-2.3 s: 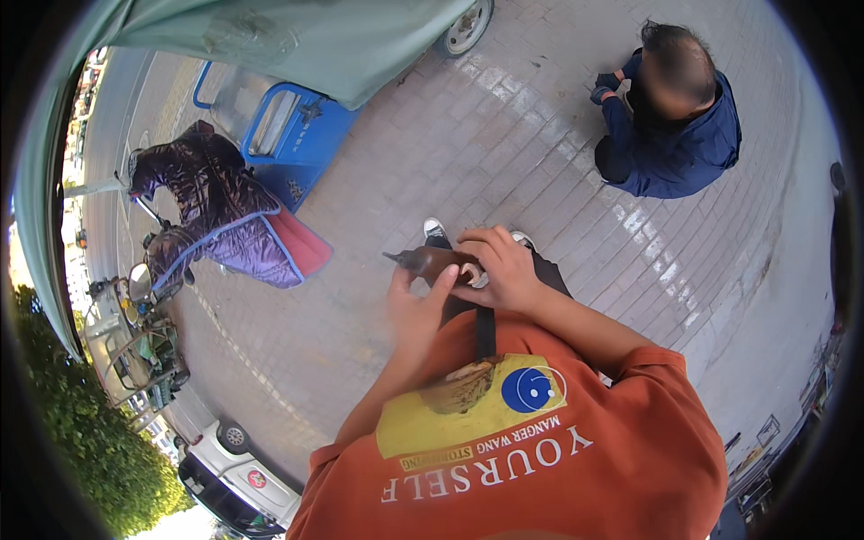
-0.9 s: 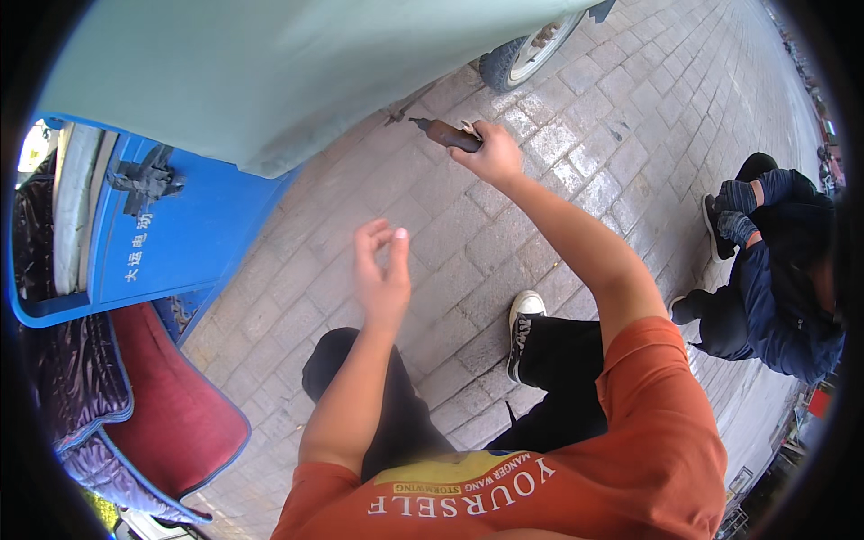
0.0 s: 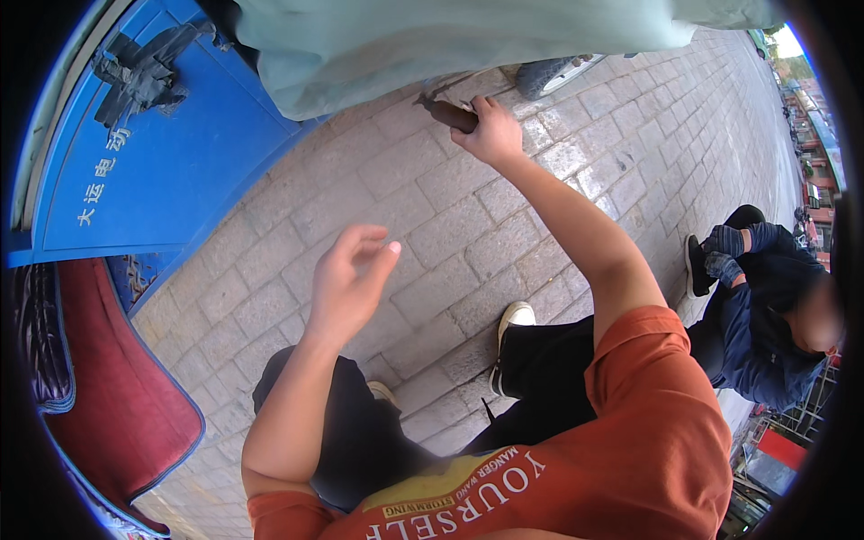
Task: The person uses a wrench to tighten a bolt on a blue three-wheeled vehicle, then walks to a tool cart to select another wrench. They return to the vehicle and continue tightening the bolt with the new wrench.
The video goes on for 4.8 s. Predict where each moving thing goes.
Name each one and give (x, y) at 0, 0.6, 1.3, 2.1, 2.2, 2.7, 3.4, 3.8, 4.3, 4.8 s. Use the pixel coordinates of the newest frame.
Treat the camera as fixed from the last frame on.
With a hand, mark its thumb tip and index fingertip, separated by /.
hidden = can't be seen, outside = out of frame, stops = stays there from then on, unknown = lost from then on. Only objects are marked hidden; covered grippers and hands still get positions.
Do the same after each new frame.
brown oil bottle with black nozzle: (452, 115) (446, 107) (444, 106) (448, 107) (448, 110) (460, 109) (459, 99) stops
left hand: (392, 249)/(383, 237) (380, 251)/(373, 241) (374, 251)/(370, 227) (375, 252)/(374, 237) (376, 254)/(375, 240) (375, 256)/(375, 243) stops
right hand: (458, 129)/(474, 111) (454, 122)/(471, 104) (451, 121)/(469, 101) (456, 121)/(473, 103) (456, 123)/(473, 105) (464, 125)/(484, 108) (464, 114)/(485, 102) stops

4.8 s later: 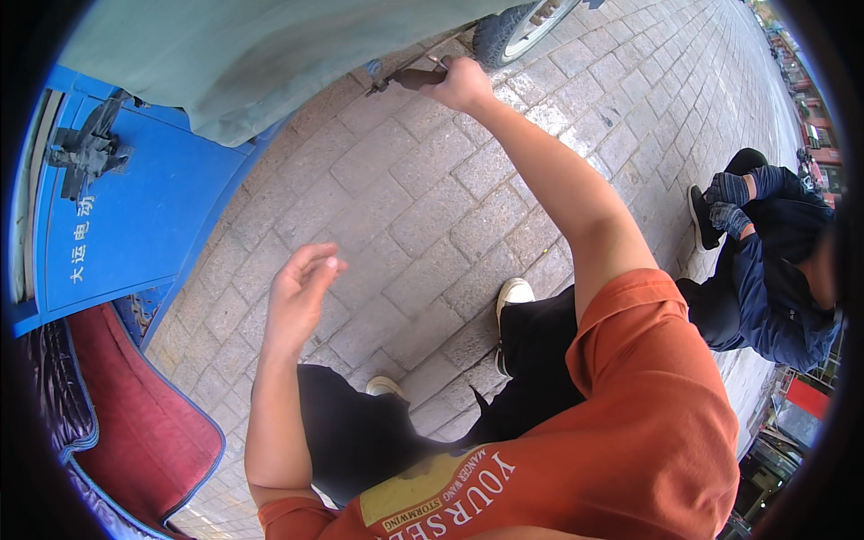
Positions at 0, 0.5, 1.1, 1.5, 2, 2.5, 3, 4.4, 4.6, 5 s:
brown oil bottle with black nozzle: (416, 78) (423, 75) (421, 76) (419, 78) (424, 76) (418, 77) (410, 84) (401, 88) (401, 89) (396, 94)
silver open-end wrench: (439, 63) (444, 61) (443, 62) (442, 62) (447, 61) (441, 62) (433, 66) (416, 72) (416, 74) (412, 80)
right hand: (424, 90)/(444, 77) (426, 90)/(447, 77) (425, 89)/(448, 77) (424, 90)/(445, 78) (426, 91)/(449, 78) (421, 91)/(445, 78) (418, 95)/(442, 80) (409, 103)/(428, 84) stops

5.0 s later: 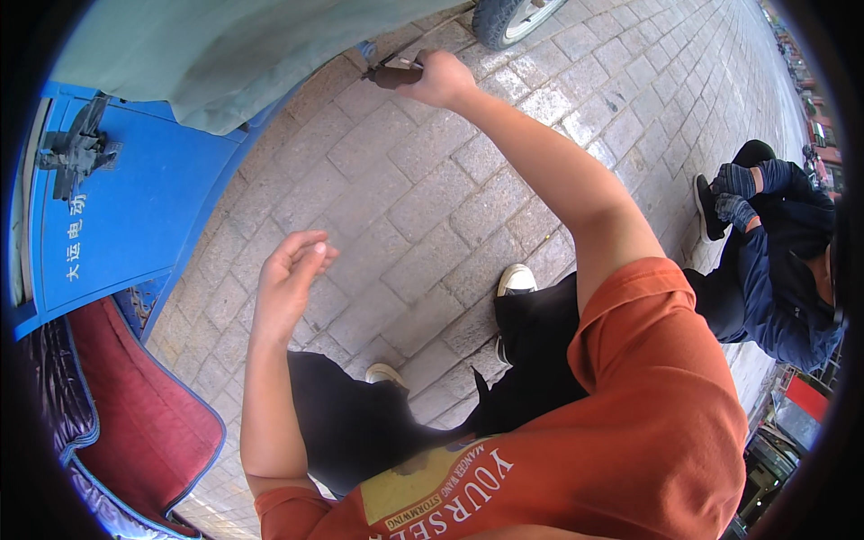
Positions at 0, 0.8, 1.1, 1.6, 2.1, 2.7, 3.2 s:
brown oil bottle with black nozzle: (393, 77) (395, 77) (398, 75) (423, 75) (524, 79) (512, 105) (509, 100)
silver open-end wrench: (409, 62) (413, 61) (415, 60) (458, 68) (542, 115) (532, 102) (528, 103)
left hand: (322, 244)/(330, 236) (326, 247)/(331, 237) (326, 246)/(331, 236) (327, 246)/(331, 236) (328, 244)/(333, 237) (380, 228)/(382, 222) (397, 228)/(399, 222)
right hand: (402, 91)/(422, 72) (404, 92)/(424, 70) (407, 90)/(426, 69) (431, 83)/(442, 78) (528, 84)/(526, 87) (510, 111)/(520, 95) (506, 111)/(518, 95)

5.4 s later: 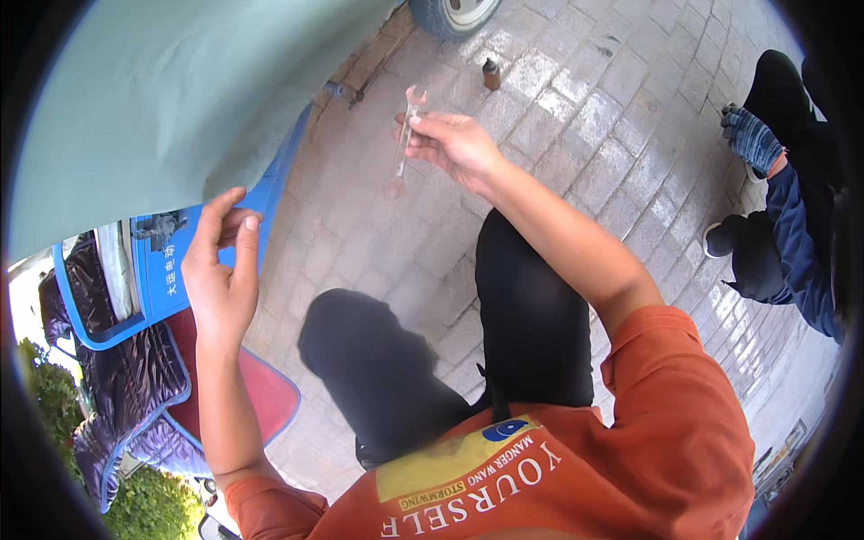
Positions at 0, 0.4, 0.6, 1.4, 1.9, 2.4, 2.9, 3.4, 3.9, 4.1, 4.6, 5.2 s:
silver open-end wrench: (406, 138) (402, 130) (414, 127) (386, 110) (378, 107) (376, 105) (376, 105) (376, 109) (380, 111) (378, 109) (377, 103) (372, 102)
left hand: (249, 220)/(239, 195) (335, 206)/(341, 194) (366, 167)/(377, 171) (379, 280)/(376, 222) (355, 314)/(348, 248) (355, 325)/(348, 259) (360, 326)/(357, 263) (354, 323)/(350, 261) (331, 316)/(326, 252) (331, 320)/(327, 256) (336, 325)/(337, 265) (334, 328)/(333, 269)
right hand: (414, 119)/(402, 128) (417, 109)/(411, 114) (432, 107)/(430, 110) (394, 116)/(396, 119) (384, 110)/(387, 112) (377, 108)/(384, 115) (381, 109)/(385, 112) (378, 109)/(388, 114) (377, 118)/(390, 123) (378, 114)/(394, 118) (382, 104)/(389, 103) (376, 101)/(380, 97)

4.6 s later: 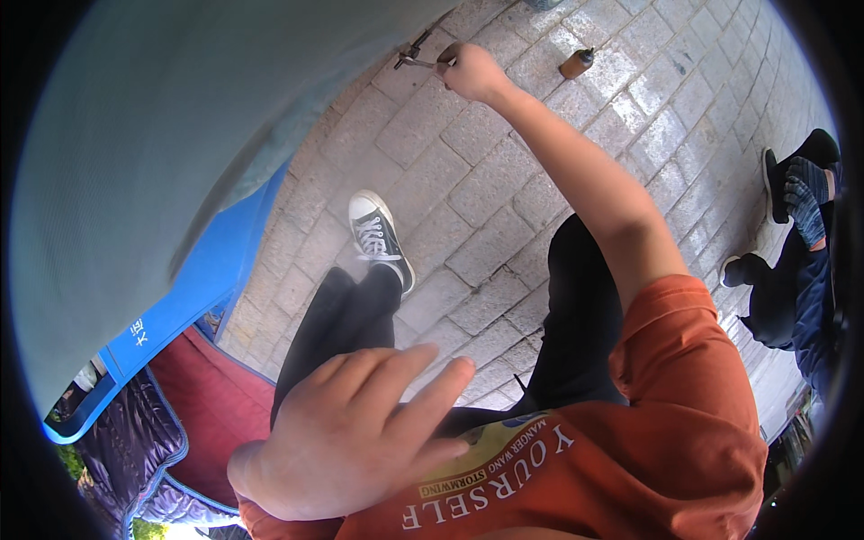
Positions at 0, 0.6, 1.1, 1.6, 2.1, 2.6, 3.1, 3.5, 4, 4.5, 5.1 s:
silver open-end wrench: (429, 63) (426, 62) (447, 67) (424, 59) (430, 66) (424, 70) (415, 74) (420, 69) (423, 77) (445, 95) (440, 104)
left hand: (453, 444)/(458, 370) (454, 450)/(455, 377) (460, 455)/(463, 383) (466, 454)/(479, 387) (479, 436)/(488, 362) (403, 101)/(413, 111) (421, 73)/(431, 78) (421, 66)/(438, 71) (416, 70)/(424, 76) (397, 68)/(397, 62) (395, 63)/(391, 54)
right hand: (438, 67)/(444, 66) (433, 62)/(438, 57) (466, 74)/(470, 77) (442, 66)/(441, 66) (444, 73)/(451, 67) (436, 81)/(441, 72) (432, 88)/(435, 88) (436, 83)/(441, 84) (443, 95)/(444, 87) (448, 104)/(447, 100) (443, 113)/(440, 110)

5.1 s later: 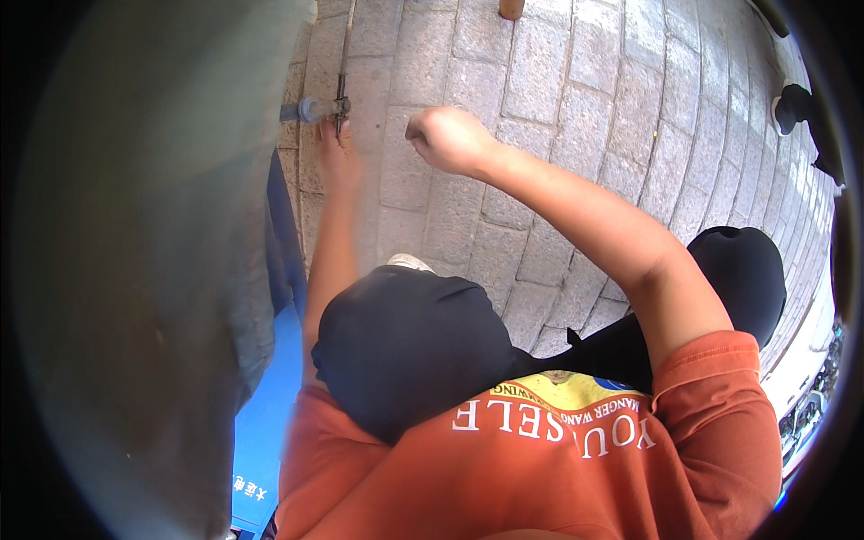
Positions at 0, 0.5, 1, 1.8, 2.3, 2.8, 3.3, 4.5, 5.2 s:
silver open-end wrench: (412, 132) (410, 138) (408, 149) (388, 117) (353, 106) hidden hidden (370, 116) (361, 114)
left hand: (345, 121)/(336, 114) (341, 120)/(331, 111) (302, 130)/(301, 125) (405, 135)/(420, 124) (360, 161)/(368, 156) (324, 144)/(333, 135) (329, 137)/(333, 127) (375, 116)/(383, 114) (361, 109)/(383, 100)
right hand: (421, 140)/(417, 138) (419, 146)/(416, 144) (418, 158)/(416, 155) (413, 110)/(414, 105) (395, 111)/(387, 109) (362, 129)/(360, 124) (360, 124)/(363, 124) (403, 125)/(402, 120) (397, 121)/(397, 120)

